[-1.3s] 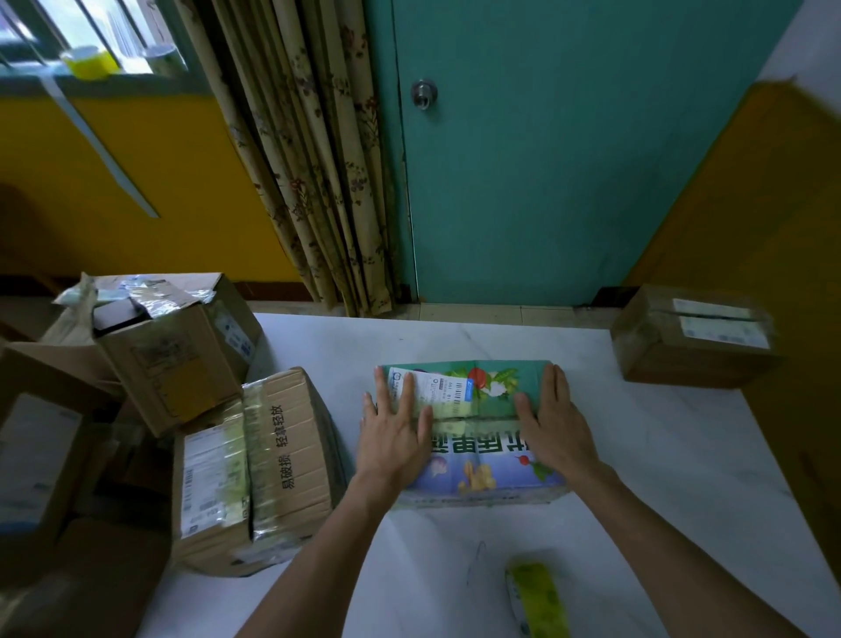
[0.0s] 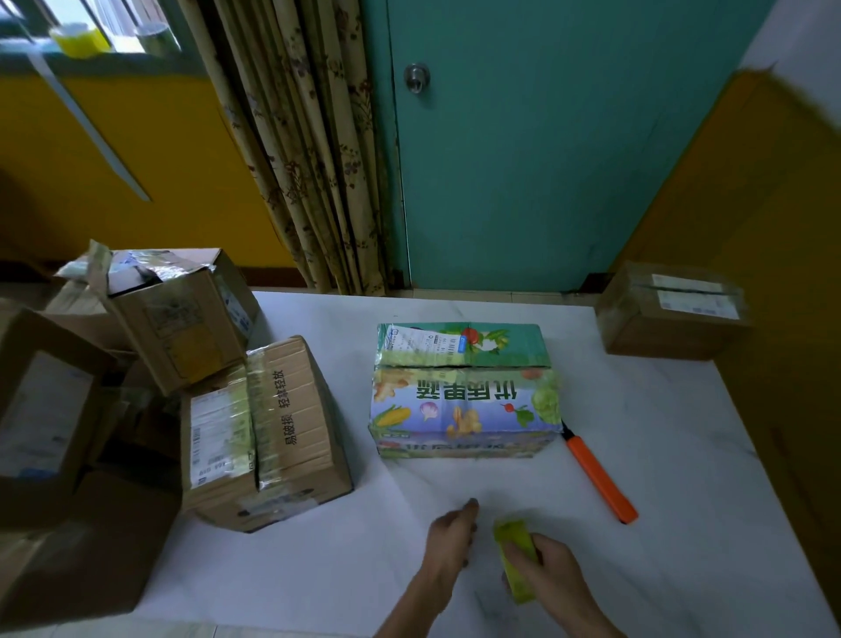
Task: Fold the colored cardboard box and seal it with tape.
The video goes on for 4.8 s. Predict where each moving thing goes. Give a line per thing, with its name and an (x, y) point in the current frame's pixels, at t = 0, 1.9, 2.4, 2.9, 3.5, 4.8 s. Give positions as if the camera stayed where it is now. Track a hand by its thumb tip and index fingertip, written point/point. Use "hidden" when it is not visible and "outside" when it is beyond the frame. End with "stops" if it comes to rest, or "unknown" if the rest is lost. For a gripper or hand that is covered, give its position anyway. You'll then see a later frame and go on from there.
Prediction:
colorful printed cardboard box: (465, 389) (465, 389) (465, 389) (465, 389) (465, 389) (495, 362)
yellow-green tape roll: (516, 558) (605, 367) (635, 341) (568, 319) (568, 332) (606, 345)
left hand: (474, 502)/(479, 526) (349, 344)/(353, 345) (382, 364)/(387, 364) (370, 397)/(375, 396) (409, 400)/(416, 408) (444, 341)/(408, 336)
right hand: (505, 550)/(509, 565) (565, 350)/(637, 374) (593, 321)/(632, 341) (523, 324)/(586, 316) (531, 338)/(584, 319) (555, 339)/(596, 334)

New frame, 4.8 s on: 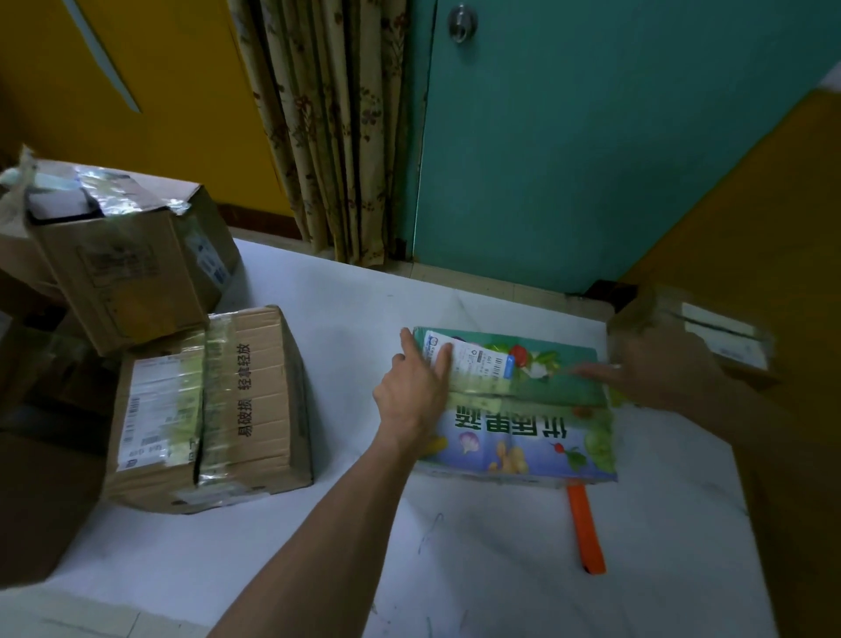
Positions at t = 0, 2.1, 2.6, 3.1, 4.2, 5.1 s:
colorful printed cardboard box: (510, 405) (534, 399) (530, 401) (496, 392) (515, 390) (428, 416)
yellow-green tape roll: (628, 384) (616, 458) (591, 474) (629, 448) (641, 419) (519, 363)
left hand: (444, 342)/(403, 327) (417, 335)/(412, 315) (408, 331)/(406, 311) (390, 321)/(394, 309) (390, 347)/(390, 347) (424, 298)/(410, 267)
right hand: (572, 366)/(617, 366) (567, 487)/(573, 462) (560, 492)/(550, 473) (601, 480)/(610, 467) (587, 423)/(582, 422) (461, 370)/(488, 387)

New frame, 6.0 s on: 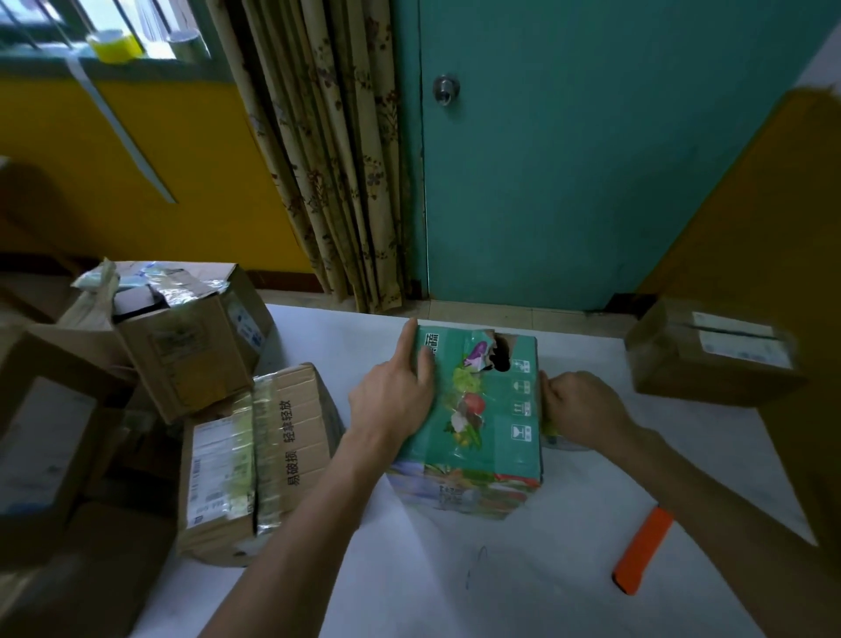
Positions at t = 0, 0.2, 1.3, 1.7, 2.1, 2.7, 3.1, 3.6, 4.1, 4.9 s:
colorful printed cardboard box: (468, 416) (472, 416) (466, 415) (448, 415) (444, 418) (449, 419) (440, 415) (431, 410) (427, 401) (498, 450)
yellow-green tape roll: (562, 431) (554, 426) (555, 420) (556, 417) (590, 440) (566, 451) (568, 477) (562, 493) (520, 482) (629, 456)
left hand: (428, 344)/(411, 313) (441, 344)/(410, 313) (557, 372)/(503, 316) (536, 368)/(492, 312) (537, 379)/(499, 321) (549, 380)/(512, 328) (531, 379)/(507, 337) (505, 362)/(487, 316) (480, 339)/(461, 301) (435, 376)/(413, 364)
right hand: (536, 375)/(559, 420) (542, 396)/(553, 400) (537, 403)/(553, 400) (546, 380)/(582, 425) (542, 470)/(581, 455) (546, 485)/(576, 473) (535, 500)/(564, 507) (516, 502)/(542, 509) (491, 478)/(489, 480) (558, 452)/(558, 439)

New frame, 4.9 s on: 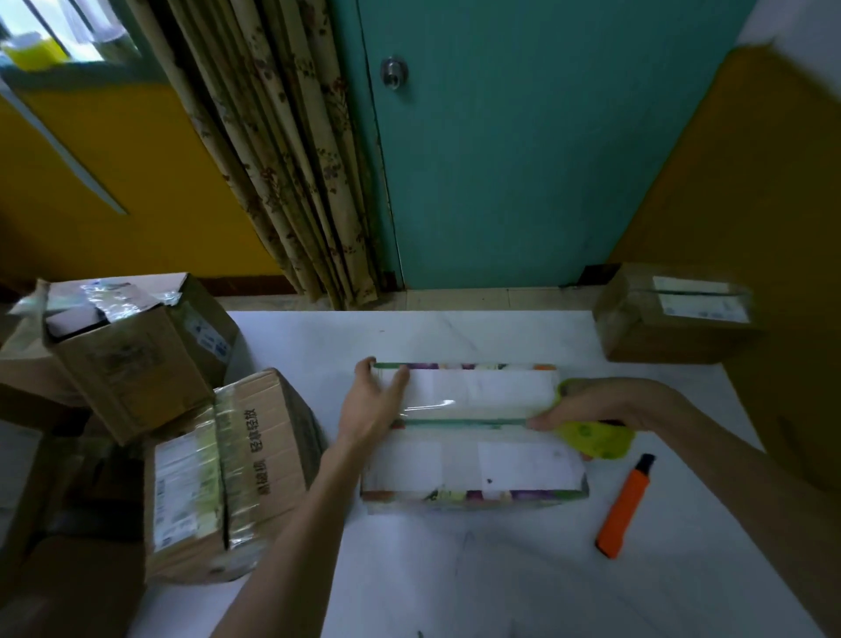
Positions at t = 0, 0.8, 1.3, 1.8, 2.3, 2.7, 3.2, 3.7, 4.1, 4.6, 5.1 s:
colorful printed cardboard box: (470, 434) (475, 439) (477, 438) (460, 450) (457, 448) (450, 448) (445, 432) (444, 425) (435, 418) stops
yellow-green tape roll: (594, 426) (603, 431) (608, 434) (602, 486) (607, 497) (628, 501) (614, 523) (585, 522) (555, 509) (555, 509) (543, 514)
orange utility knife: (626, 506) (626, 506) (626, 506) (626, 506) (626, 506) (626, 506) (626, 506) (626, 506) (644, 507) (629, 491) (610, 521)
left hand: (400, 368)/(378, 358) (401, 379)/(375, 384) (402, 380)/(378, 389) (405, 375)/(376, 367) (494, 400)/(476, 358) (580, 491)/(570, 447) (565, 495)/(566, 450) (552, 497)/(557, 457) (531, 494)/(552, 452) (568, 555)/(564, 558) (543, 513)/(550, 534)

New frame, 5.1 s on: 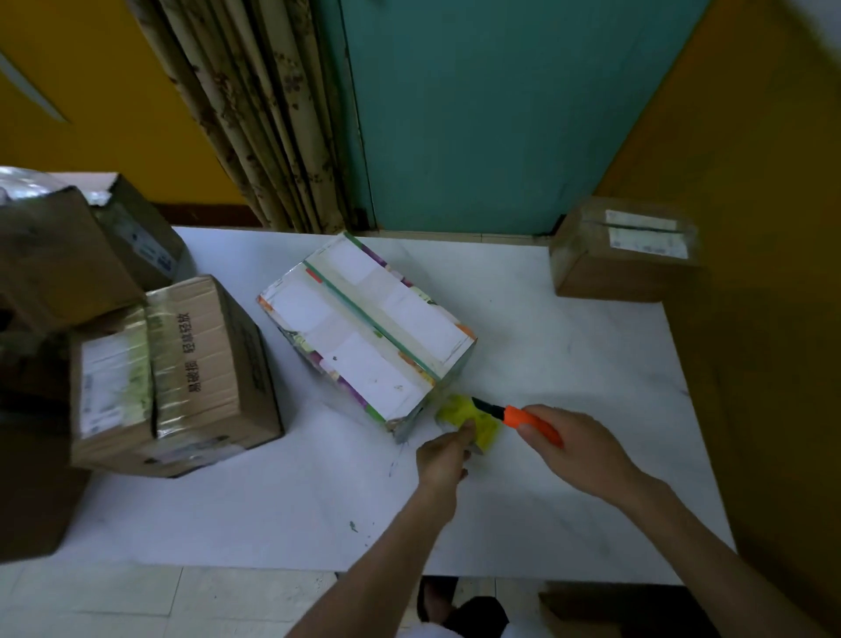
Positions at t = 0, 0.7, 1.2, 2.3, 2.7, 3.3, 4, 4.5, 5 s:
colorful printed cardboard box: (368, 335) (368, 335) (368, 335) (368, 335) (368, 335) (400, 324) (396, 285) stops
yellow-green tape roll: (469, 421) (462, 439) (459, 436) (458, 444) (467, 467) (463, 481) (453, 531) (391, 513) (359, 513)
orange utility knife: (520, 420) (492, 408) (511, 394) (538, 421) stops
left hand: (470, 422)/(474, 438) (462, 432)/(469, 449) (465, 432)/(470, 454) (440, 429)/(440, 413) (449, 419)/(445, 412) (447, 415)/(454, 420) (425, 390)/(426, 408) (391, 468)/(388, 448) (339, 452)/(351, 444)
right hand: (520, 425)/(518, 426) (490, 410)/(495, 398) (510, 391)/(529, 398) (451, 425)/(445, 416) (448, 424)/(446, 424) (441, 433)/(445, 441) (451, 477)/(454, 481) (380, 469)/(397, 461) (357, 458)/(374, 481)

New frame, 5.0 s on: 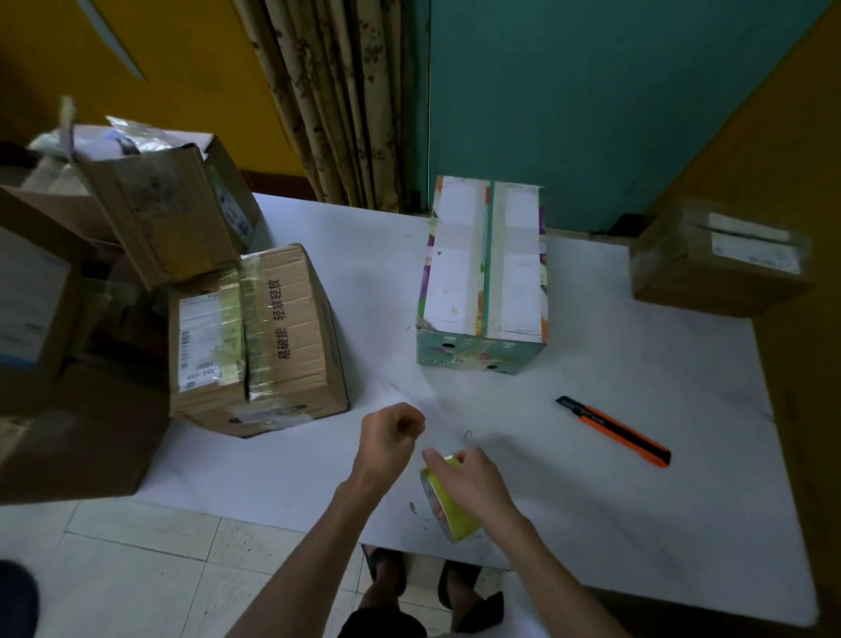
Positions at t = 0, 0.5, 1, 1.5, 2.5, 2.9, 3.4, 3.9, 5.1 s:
colorful printed cardboard box: (484, 272) (484, 272) (484, 272) (484, 272) (499, 310) (495, 322) (495, 320) (493, 324) (495, 327)
yellow-green tape roll: (449, 500) (410, 491) (404, 488) (411, 462) stops
left hand: (406, 433)/(420, 427) (400, 415)/(406, 408) (427, 414)/(407, 372) (395, 316)/(397, 301) (463, 254)/(417, 264) (457, 288)/(415, 279) (503, 300)/(423, 252) (487, 295)/(411, 246) (438, 295)/(411, 272)
right hand: (431, 443)/(444, 468) (410, 445)/(427, 452) (402, 443)/(417, 449) (476, 346)/(475, 359) (588, 332)/(571, 336) (543, 301)/(574, 325) (498, 299)/(606, 296) (519, 302)/(609, 304) (573, 319)/(588, 305)

